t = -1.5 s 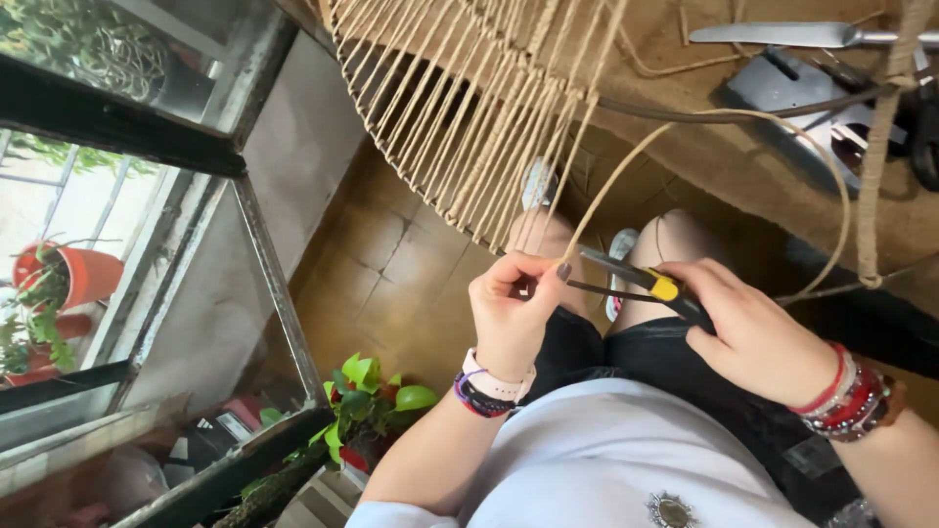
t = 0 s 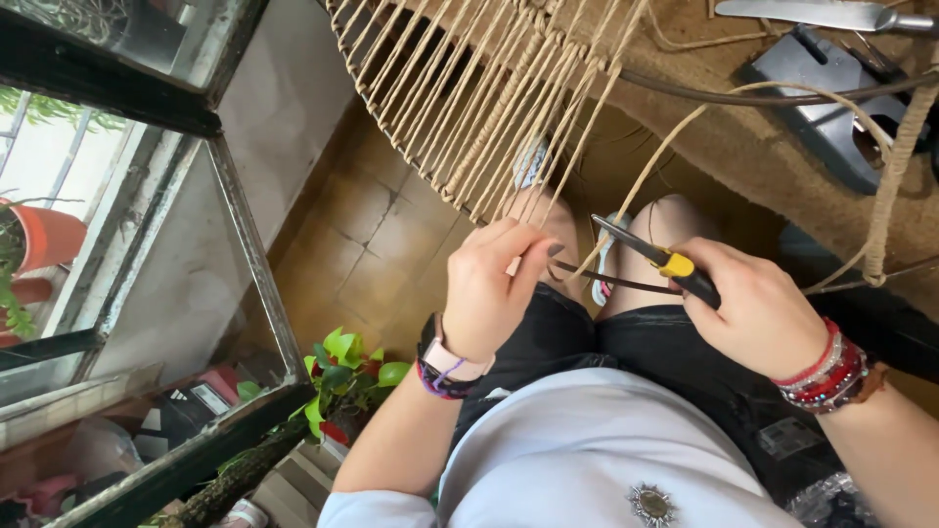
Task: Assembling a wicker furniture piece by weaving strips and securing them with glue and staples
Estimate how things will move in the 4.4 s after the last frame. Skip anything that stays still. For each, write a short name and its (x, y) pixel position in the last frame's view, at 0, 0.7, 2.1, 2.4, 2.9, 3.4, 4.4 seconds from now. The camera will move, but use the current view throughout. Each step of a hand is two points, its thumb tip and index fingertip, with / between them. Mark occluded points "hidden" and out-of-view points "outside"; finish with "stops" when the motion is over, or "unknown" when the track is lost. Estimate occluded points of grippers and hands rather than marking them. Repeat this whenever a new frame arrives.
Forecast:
yellow and black pliers: (673, 265) (665, 267) (662, 263) (669, 255) (664, 256) (672, 253) outside
loose wicker strip: (756, 85) (768, 87) (791, 80) (791, 74) (801, 67) (810, 81) (810, 86)
left hand: (547, 242)/(536, 253) (594, 252)/(609, 250) (596, 248)/(601, 265) (604, 248)/(617, 258) (609, 240)/(602, 263) (605, 246)/(617, 244) (608, 233)/(626, 218)
right hand: (688, 291)/(677, 259) (695, 296)/(669, 251) (694, 298)/(674, 248) (698, 290)/(679, 238) (697, 288)/(679, 235) (712, 287)/(689, 238) outside

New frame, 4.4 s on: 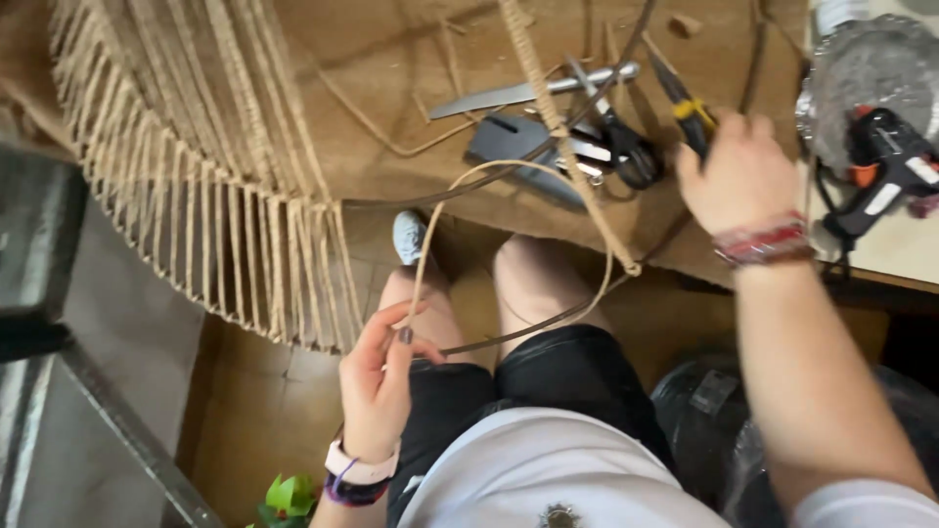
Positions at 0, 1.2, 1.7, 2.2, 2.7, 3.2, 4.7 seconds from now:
yellow and black pliers: (688, 111) (669, 94) stops
dark gray staple gun: (531, 153) (621, 138) (587, 312) (467, 313) (465, 318) (465, 317) (513, 417)
loose wicker strip: (499, 163) (498, 162) (486, 173) (410, 193) (404, 192) (403, 195) (443, 191)
left hand: (403, 328)/(418, 307) (414, 330)/(422, 309) (397, 339)/(413, 343) (371, 339)/(394, 341) (384, 333)/(398, 336) (382, 329)/(391, 330) (394, 332)/(399, 313)
right hand: (684, 147)/(724, 133) (655, 190)/(677, 112) (557, 375)/(527, 348) (482, 337)/(482, 304) (482, 334)/(474, 302) (483, 337)/(475, 298) (542, 439)/(528, 380)

